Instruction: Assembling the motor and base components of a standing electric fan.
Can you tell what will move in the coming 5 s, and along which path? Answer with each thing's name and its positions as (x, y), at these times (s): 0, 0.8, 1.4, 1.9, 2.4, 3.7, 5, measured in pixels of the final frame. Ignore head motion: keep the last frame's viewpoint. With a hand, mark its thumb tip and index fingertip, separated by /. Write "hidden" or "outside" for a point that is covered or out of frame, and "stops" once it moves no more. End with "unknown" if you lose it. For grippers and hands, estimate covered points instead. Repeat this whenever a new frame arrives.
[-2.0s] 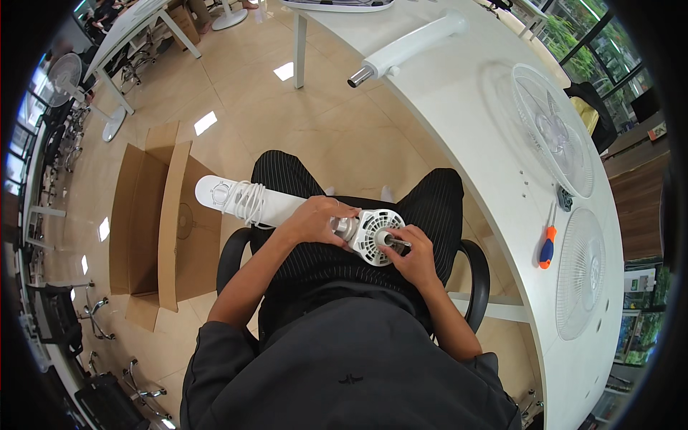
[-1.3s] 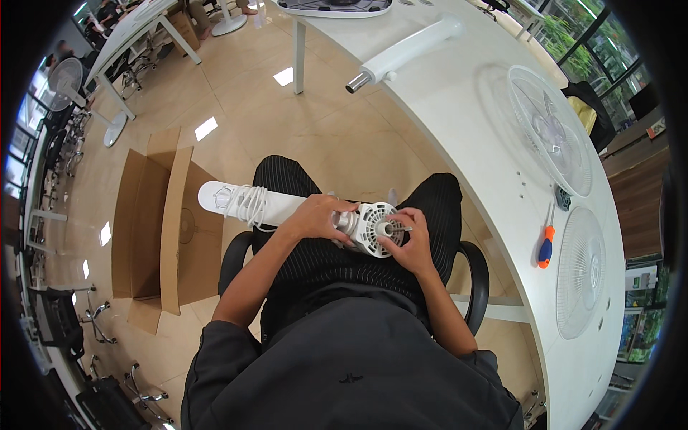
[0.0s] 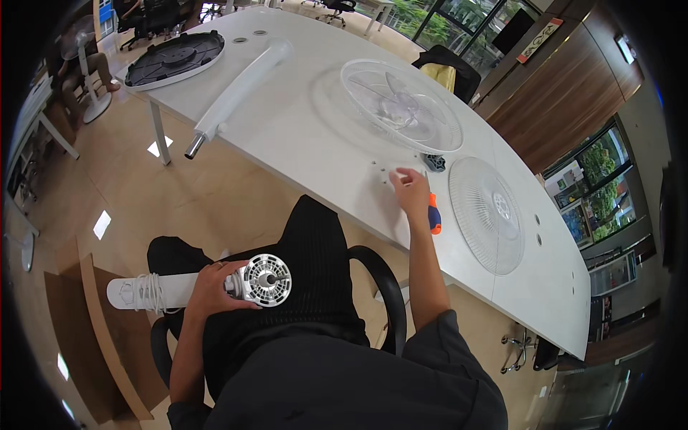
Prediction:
white fan motor with column and wrapped cord: (204, 288) (203, 289) (209, 286) (209, 283) (209, 283) (208, 279) (185, 291)
small metal screw: (383, 170) (386, 159) (291, 266) (289, 267) (274, 288) hidden (224, 243)
left hand: (256, 308)/(247, 263) (269, 310)/(261, 260) (260, 308)/(254, 256) (260, 300)/(253, 250) (263, 302)/(254, 251) (245, 263)/(250, 247) (219, 247)/(224, 246)
right hand: (383, 180)/(390, 175) (386, 163)/(389, 163) (295, 266)/(293, 266) (293, 274)/(290, 269) (278, 290)/(278, 285) (276, 247)/(276, 242) (372, 189)/(381, 175)

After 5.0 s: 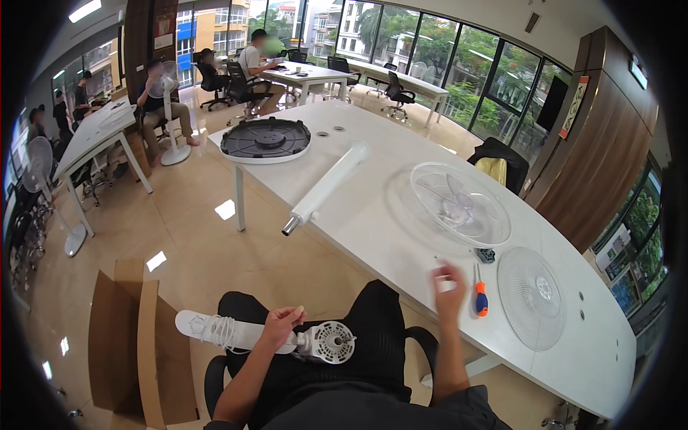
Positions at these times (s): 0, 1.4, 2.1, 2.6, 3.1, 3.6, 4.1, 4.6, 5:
white fan motor with column and wrapped cord: (269, 338) (269, 338) (269, 338) (269, 338) (271, 337) (280, 339) stops
orange and blue screwdriver: (480, 291) (320, 323) (315, 325) (316, 326) (403, 316) (410, 354) (382, 356) (375, 356) (371, 356)
small metal screw: (301, 309) (282, 303) (279, 302) (278, 306) (355, 298) (362, 356) (351, 352) stops
left hand: (296, 310)/(301, 311) (277, 302)/(284, 302) (274, 302)/(281, 302) (266, 306)/(283, 296) (323, 361)/(326, 320) (320, 364)/(326, 324) stops
right hand: (432, 278)/(440, 267) (324, 330)/(332, 322) (319, 331)/(327, 328) (321, 331)/(326, 329) (412, 325)/(415, 316) (422, 359)/(424, 349) (394, 361)/(399, 350) (387, 362)/(390, 351) (384, 363)/(386, 353)

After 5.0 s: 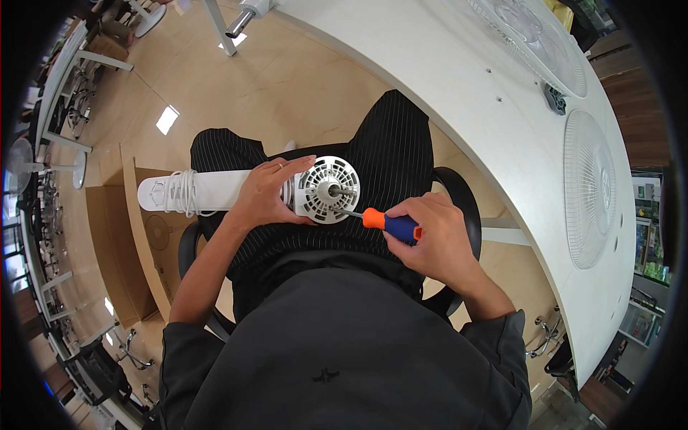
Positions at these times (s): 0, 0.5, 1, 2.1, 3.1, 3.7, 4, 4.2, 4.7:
white fan motor with column and wrapped cord: (249, 190) (248, 189) (245, 191) (224, 190) (242, 190) stops
orange and blue screwdriver: (375, 219) (356, 220) (363, 223) (355, 228) (361, 224) (353, 220) (352, 223) (360, 221) (361, 217)
left hand: (307, 217)/(315, 162) (307, 217)/(313, 162) (313, 219)/(315, 161) (322, 216)/(320, 156) (305, 216)/(316, 162) stops
right hand: (394, 233)/(398, 220) (374, 237)/(375, 227) (378, 243)/(402, 215) (374, 230)/(391, 209) (379, 242)/(395, 212) (366, 237)/(386, 202) (369, 240)/(388, 208) (377, 236)/(397, 207) (379, 228)/(401, 200)

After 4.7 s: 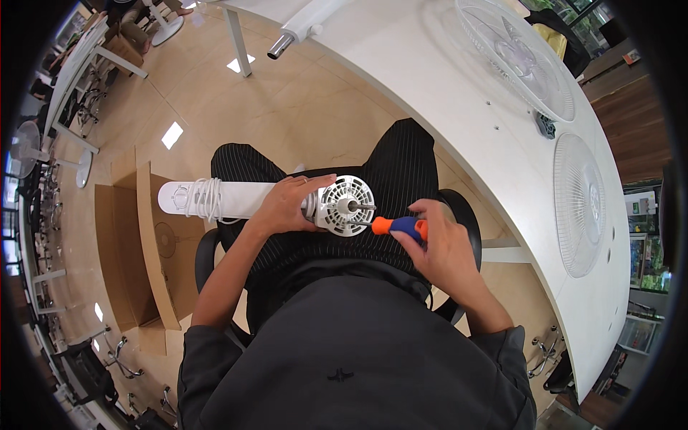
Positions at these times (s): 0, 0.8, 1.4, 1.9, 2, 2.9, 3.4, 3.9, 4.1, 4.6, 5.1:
white fan motor with column and wrapped cord: (269, 201) (270, 200) (270, 201) (272, 204) (274, 204) (247, 207) stops
orange and blue screwdriver: (382, 226) (382, 227) (435, 218) (473, 202) (505, 190) (506, 129) (437, 152) (379, 201) (384, 201) (401, 219) (418, 215)
small metal screw: (497, 128) (497, 128) (497, 128) (497, 128) (497, 128) hidden hidden hidden hidden (367, 187) (352, 172)
left hand: (319, 228)/(335, 179) (321, 228)/(335, 178) (328, 234)/(335, 178) (322, 234)/(329, 179) (321, 236)/(327, 179) (314, 152)/(310, 125) (324, 157)/(340, 156) (346, 185)/(361, 189) (346, 185)/(361, 189) (346, 186)/(361, 185) (331, 183)/(348, 179)
right hand: (397, 235)/(416, 211) (395, 237)/(412, 218) (461, 218)/(468, 198) (509, 192)/(510, 177) (541, 179)/(533, 169) (499, 127)/(508, 133) (405, 148)/(419, 157) (350, 193)/(361, 192) (354, 193)/(364, 191) (459, 218)/(470, 193) (486, 234)/(495, 207)

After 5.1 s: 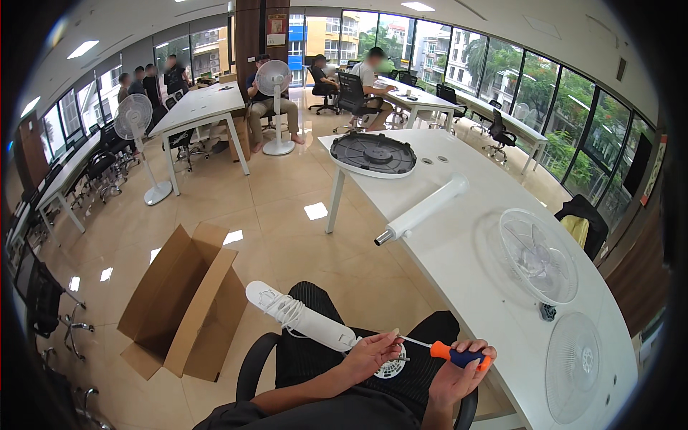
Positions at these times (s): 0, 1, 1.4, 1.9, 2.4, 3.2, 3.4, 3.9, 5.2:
orange and blue screwdriver: (441, 350) (439, 358) (438, 358) (427, 363) (428, 366) (388, 338) (389, 337) (390, 336) (457, 347)
small metal screw: (398, 335) (396, 335) (395, 335) (394, 337) (394, 338) (348, 308) (349, 307) (344, 304) (409, 336)
left hand: (388, 334)/(399, 336) (386, 333)/(395, 336) (384, 333)/(394, 335) (384, 333)/(393, 336) (385, 334)/(393, 339) (339, 304)/(348, 306) (341, 303)/(349, 303) (336, 302)/(347, 304) (359, 370)/(373, 335)
right hand: (475, 360)/(483, 350) (470, 377)/(479, 365) (469, 377)/(478, 367) (449, 389)/(466, 379) (449, 394)/(467, 382) (395, 354)/(401, 339) (394, 354)/(402, 336) (393, 353)/(402, 336) (467, 358)/(480, 346)

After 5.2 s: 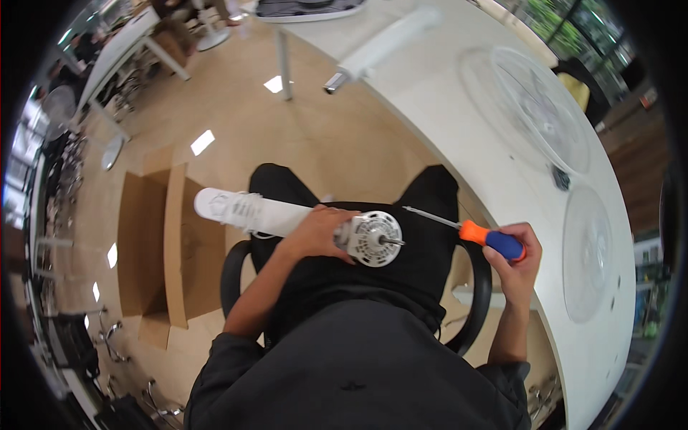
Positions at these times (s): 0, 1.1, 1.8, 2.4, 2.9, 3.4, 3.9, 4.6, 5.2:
orange and blue screwdriver: (472, 231) (413, 248) (409, 246) (408, 244) (409, 242) (411, 244) (411, 246) (409, 246) (406, 245)
left hand: (353, 264)/(361, 215) (351, 259)/(371, 210) (357, 263)/(369, 204) (357, 262)/(371, 208) (359, 259)/(372, 207) (358, 261)/(376, 215) (361, 260)/(370, 211) stops
right hand: (486, 249)/(502, 233) (421, 258)/(435, 242) (417, 257)/(430, 242) (416, 256)/(429, 241) (417, 256)/(430, 241) (420, 256)/(432, 243) (419, 258)/(432, 245) (417, 258)/(427, 244) (412, 257)/(425, 241)

